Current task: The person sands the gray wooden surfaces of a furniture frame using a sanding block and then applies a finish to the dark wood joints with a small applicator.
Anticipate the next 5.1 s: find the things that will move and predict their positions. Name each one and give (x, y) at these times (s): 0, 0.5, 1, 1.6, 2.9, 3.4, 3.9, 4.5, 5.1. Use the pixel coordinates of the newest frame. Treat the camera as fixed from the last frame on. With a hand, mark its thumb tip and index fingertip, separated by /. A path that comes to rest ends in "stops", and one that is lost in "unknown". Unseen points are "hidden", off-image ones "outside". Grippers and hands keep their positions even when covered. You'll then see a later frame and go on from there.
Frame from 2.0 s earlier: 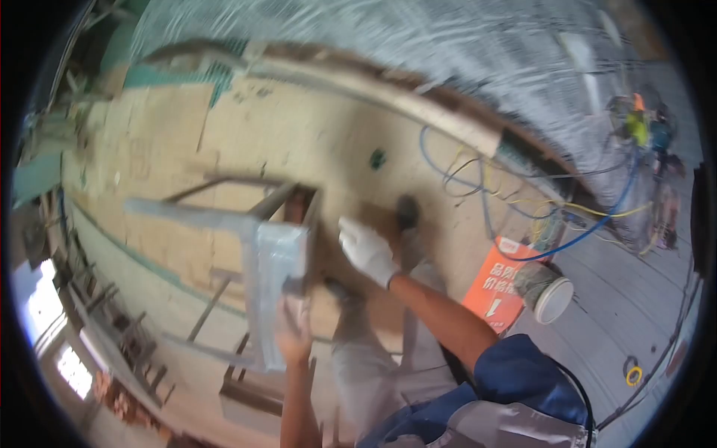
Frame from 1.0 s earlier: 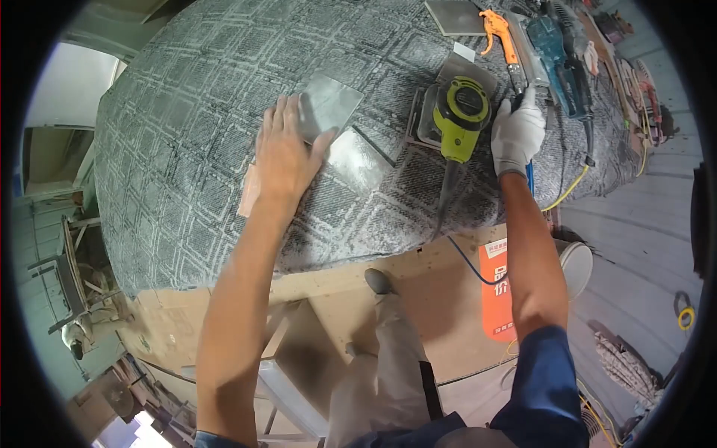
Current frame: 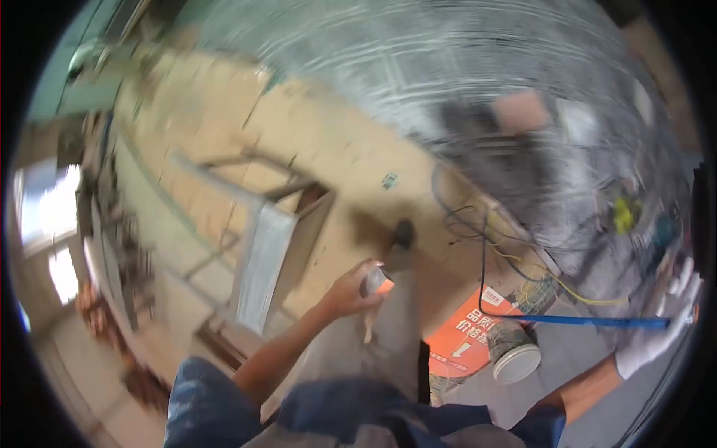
gray and orange sanding block: (378, 283) (317, 368) (289, 384) (271, 382) (263, 310) (281, 290) (307, 313) (334, 285) (292, 286)
orange air blow gun with blue hose: (689, 286) (373, 129) (316, 348) (296, 356) (307, 334) (326, 296) (351, 263) (608, 133) (608, 133)
left hand: (383, 298)/(377, 265) (322, 367)/(319, 361) (283, 389)/(294, 370) (257, 377)/(270, 363) (250, 308)/(264, 297) (293, 298)/(268, 270) (316, 316)/(297, 298) (335, 289)/(339, 272) (298, 302)/(281, 279)
right hand: (686, 293)/(690, 262) (305, 226)/(301, 168) (316, 352)/(316, 346) (293, 359)/(273, 349) (304, 337)/(319, 333) (325, 322)/(342, 315) (350, 279)/(366, 274) (431, 218)/(430, 177) (288, 298)/(297, 265)

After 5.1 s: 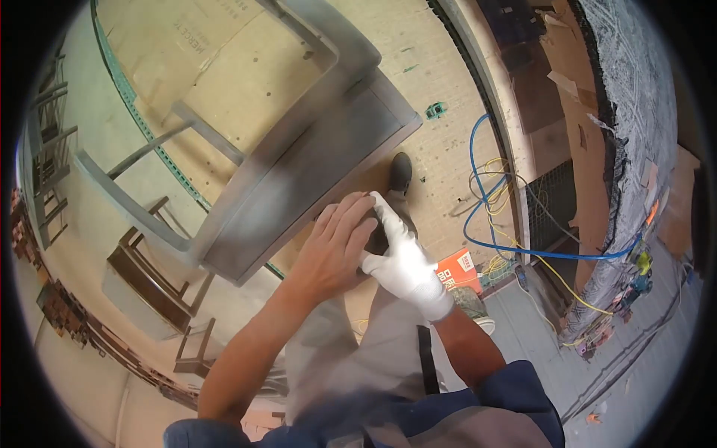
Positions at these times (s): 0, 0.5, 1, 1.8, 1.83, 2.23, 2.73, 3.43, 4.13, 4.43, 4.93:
gray and orange sanding block: (376, 233) (380, 156) (393, 153) (379, 159) (378, 159) (381, 125) (377, 123) (371, 129) (350, 104) (358, 101) (363, 113)
gray wooden furniture frame: (297, 168) (295, 163) (318, 173) (307, 171) (310, 170) (307, 173) (300, 169) (291, 173) (284, 157) (287, 160) (297, 170)
left hand: (370, 261)/(374, 220) (298, 135)/(282, 107) (304, 141)/(282, 122) (297, 142)/(273, 124) (296, 142)/(273, 124) (303, 145)/(283, 126) (297, 141)/(280, 122) (294, 144)/(277, 123) (279, 131)/(277, 118) (274, 129)/(277, 115) (272, 143)/(273, 129)
right hand: (355, 251)/(377, 195) (360, 168)/(412, 148) (383, 182)/(405, 131) (365, 180)/(400, 136) (360, 180)/(401, 142) (366, 125)/(406, 123) (361, 127)/(399, 121) (356, 129)/(396, 122) (335, 109)/(376, 99) (340, 106)/(380, 98) (347, 109)/(390, 103)

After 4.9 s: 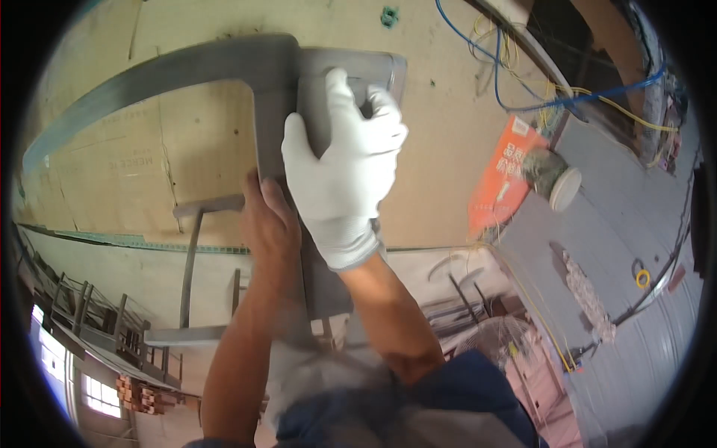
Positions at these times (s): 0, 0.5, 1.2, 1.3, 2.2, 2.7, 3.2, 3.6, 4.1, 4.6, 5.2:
gray and orange sanding block: (324, 110) (349, 113) (345, 142) (334, 221) (334, 173) (333, 82) (327, 104) (320, 284) (324, 260) (332, 107) (334, 175)
gray wooden furniture frame: (314, 190) (306, 189) (313, 203) (311, 183) (320, 173) (318, 182) (307, 186) (314, 186) (301, 183) (308, 198) (311, 231)
left hand: (272, 206)/(260, 188) (262, 186)/(253, 179) (264, 171)/(263, 166) (263, 172)/(261, 165) (297, 304)/(282, 291) (295, 301)/(281, 289) (291, 297)/(276, 283) (286, 296)/(275, 285) (282, 299)/(270, 288) (285, 298)/(275, 287) (294, 300)/(280, 304)
right hand: (305, 121)/(341, 76) (336, 125)/(372, 82) (320, 151)/(366, 107) (317, 231)/(344, 199) (306, 178)/(337, 139) (304, 93)/(347, 52) (301, 118)/(335, 82) (308, 292)/(313, 273) (310, 257)/(319, 259) (323, 62)/(383, 9) (335, 150)/(381, 107)

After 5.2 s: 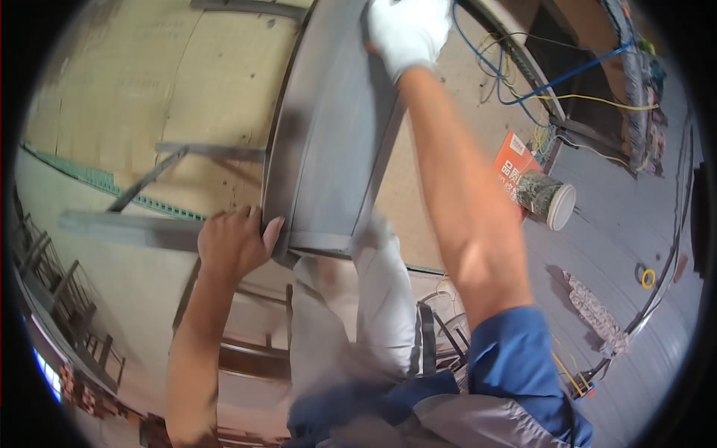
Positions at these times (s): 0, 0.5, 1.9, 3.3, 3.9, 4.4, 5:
gray and orange sanding block: (375, 36) (346, 186) (312, 176) (348, 126) hidden hidden hidden
gray wooden furniture frame: (325, 118) (308, 149) (292, 150) (307, 159) (313, 175) (325, 155) (339, 115)
left hand: (274, 219)/(252, 227) (273, 196)/(251, 214) (269, 194)/(251, 215) (265, 192)/(250, 207) (264, 187)/(243, 206) (271, 188)/(261, 198) (267, 208)/(260, 215)
right hand: outside (330, 180)/(350, 164) (297, 168)/(319, 161) (334, 109)/(353, 119) (371, 84)/(367, 100) (380, 50)/(409, 34) outside

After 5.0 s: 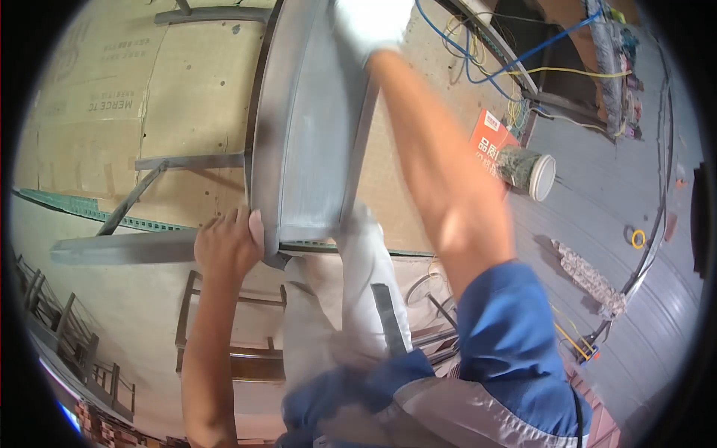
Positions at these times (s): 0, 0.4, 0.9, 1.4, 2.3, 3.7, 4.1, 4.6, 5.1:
gray and orange sanding block: hidden hidden (300, 147) outside (339, 18) (288, 240) (319, 241) (291, 249) (310, 236)
gray wooden furniture frame: (308, 112) (296, 119) (306, 78) (302, 105) (294, 86) (293, 155) (302, 156) (283, 142) (282, 132)
left hand: (249, 212)/(243, 220) (245, 219)/(238, 230) (248, 215)/(241, 222) (248, 212)/(241, 221) (246, 229)/(241, 235) (233, 237)/(218, 205) (244, 236)/(235, 203) (230, 249)/(212, 221) (230, 238)/(213, 203)
right hand: outside outside (277, 148)/(315, 104) outside (314, 26)/outside (316, 251)/(280, 229) (333, 249)/(309, 224) (294, 272)/(303, 235) (294, 251)/(333, 224)

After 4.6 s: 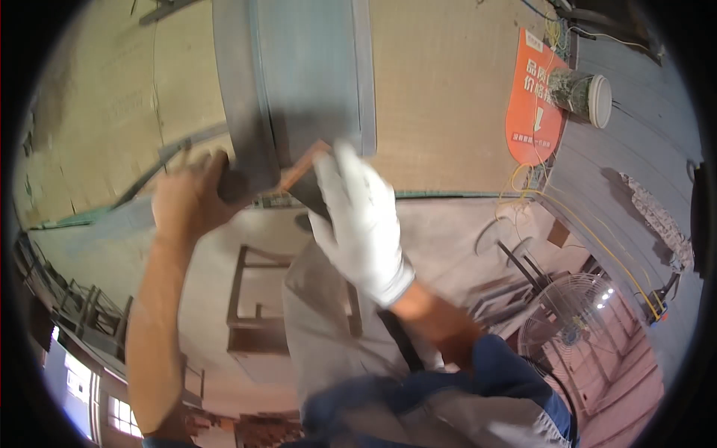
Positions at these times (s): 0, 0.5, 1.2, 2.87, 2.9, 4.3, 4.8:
gray and orange sanding block: (314, 179) (337, 159) (320, 146) (373, 184) (360, 178) (300, 146) (294, 175)
gray wooden furniture frame: (291, 62) (287, 50) (271, 35) (272, 82) (272, 79) (268, 18) (273, 74)
left hand: (247, 196)/(221, 166) (247, 184)/(220, 145) (243, 179)/(208, 142) (243, 174)/(215, 134) (241, 173)/(214, 134) (218, 169)/(199, 134) (242, 171)/(210, 129)
right hand: (324, 210)/(324, 156) (320, 183)/(365, 138) (299, 176)/(344, 137) (306, 171)/(342, 160) (313, 175)/(342, 163) (276, 196)/(312, 142) (297, 205)/(295, 168)

